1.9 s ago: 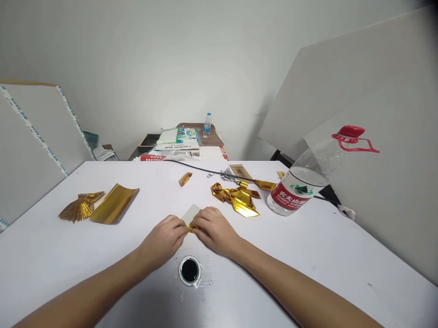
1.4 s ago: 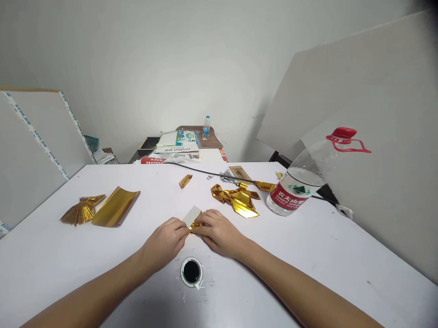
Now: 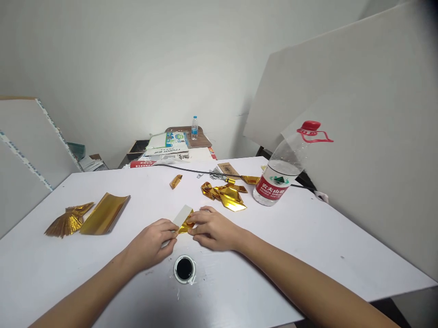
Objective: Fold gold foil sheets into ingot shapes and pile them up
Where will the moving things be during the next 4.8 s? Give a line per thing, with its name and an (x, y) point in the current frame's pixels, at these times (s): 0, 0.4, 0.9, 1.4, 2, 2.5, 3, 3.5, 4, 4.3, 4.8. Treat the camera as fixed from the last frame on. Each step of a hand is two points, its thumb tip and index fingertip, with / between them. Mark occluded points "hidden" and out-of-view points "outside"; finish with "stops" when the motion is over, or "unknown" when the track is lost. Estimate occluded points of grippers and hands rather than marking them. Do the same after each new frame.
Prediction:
left hand: (174, 238)/(180, 242) (182, 249)/(186, 243) (177, 235)/(180, 230) (176, 241)/(174, 240) (174, 235)/(175, 238) (172, 232)/(169, 238) (172, 231)/(171, 232) (171, 230)/(175, 233) (173, 230)/(177, 233) (175, 241)/(182, 238) (172, 236)/(173, 244)
right hand: (193, 238)/(188, 237) (192, 243)/(189, 236) (185, 246)/(192, 228) (187, 243)/(188, 231) (187, 230)/(189, 230) (187, 226)/(189, 227) (187, 226)/(189, 226) (189, 230)/(180, 232) (190, 232)/(181, 233) (191, 234)/(183, 233) (195, 236)/(191, 235)

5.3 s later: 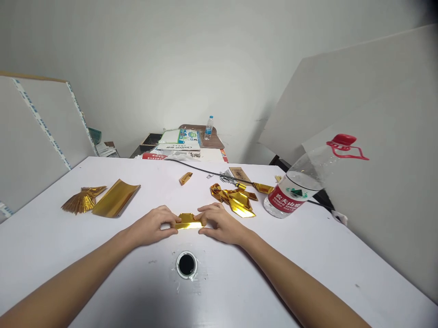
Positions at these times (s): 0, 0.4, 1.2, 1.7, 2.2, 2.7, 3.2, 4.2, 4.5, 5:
left hand: (177, 231)/(176, 232) (180, 231)/(181, 229) (187, 236)/(187, 236) (181, 244)/(189, 240) (181, 248)/(186, 243) (181, 247)/(187, 243) (181, 245)/(188, 242) (188, 211)/(192, 204) (197, 210)/(193, 211) (193, 208)/(189, 214)
right hand: (199, 233)/(202, 228) (198, 225)/(195, 225) (190, 232)/(187, 230) (191, 235)/(189, 236) (192, 236)/(192, 237) (194, 234)/(189, 234) (200, 231)/(194, 229) (201, 213)/(197, 199) (192, 210)/(194, 207) (193, 212)/(190, 211)

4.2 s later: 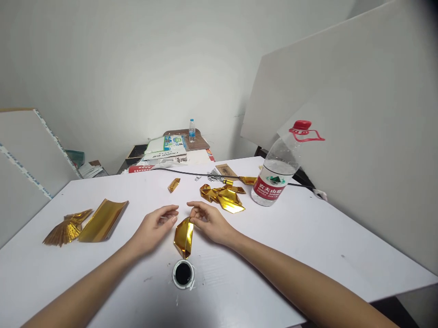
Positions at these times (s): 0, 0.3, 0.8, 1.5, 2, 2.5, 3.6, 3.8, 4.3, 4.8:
gold foil sheet with white backing: (183, 237) (181, 233) (181, 239) (183, 241) (183, 241) (179, 211) (184, 219) (184, 219) (184, 220) (184, 215)
left hand: (177, 221)/(181, 212) (185, 217)/(183, 218) (181, 216)/(180, 223) (181, 219)/(182, 224) (183, 220)/(180, 225) (166, 204)/(166, 210) (176, 219)/(174, 218) (173, 220)/(173, 218) (176, 219)/(173, 218) (176, 214)/(174, 207)
right hand: (191, 219)/(186, 206) (181, 218)/(184, 214) (183, 220)/(180, 220) (185, 223)/(181, 224) (181, 223)/(185, 227) (193, 208)/(196, 211) (192, 212)/(195, 210) (193, 213)/(196, 211) (193, 211)/(193, 215) (193, 211)/(189, 206)

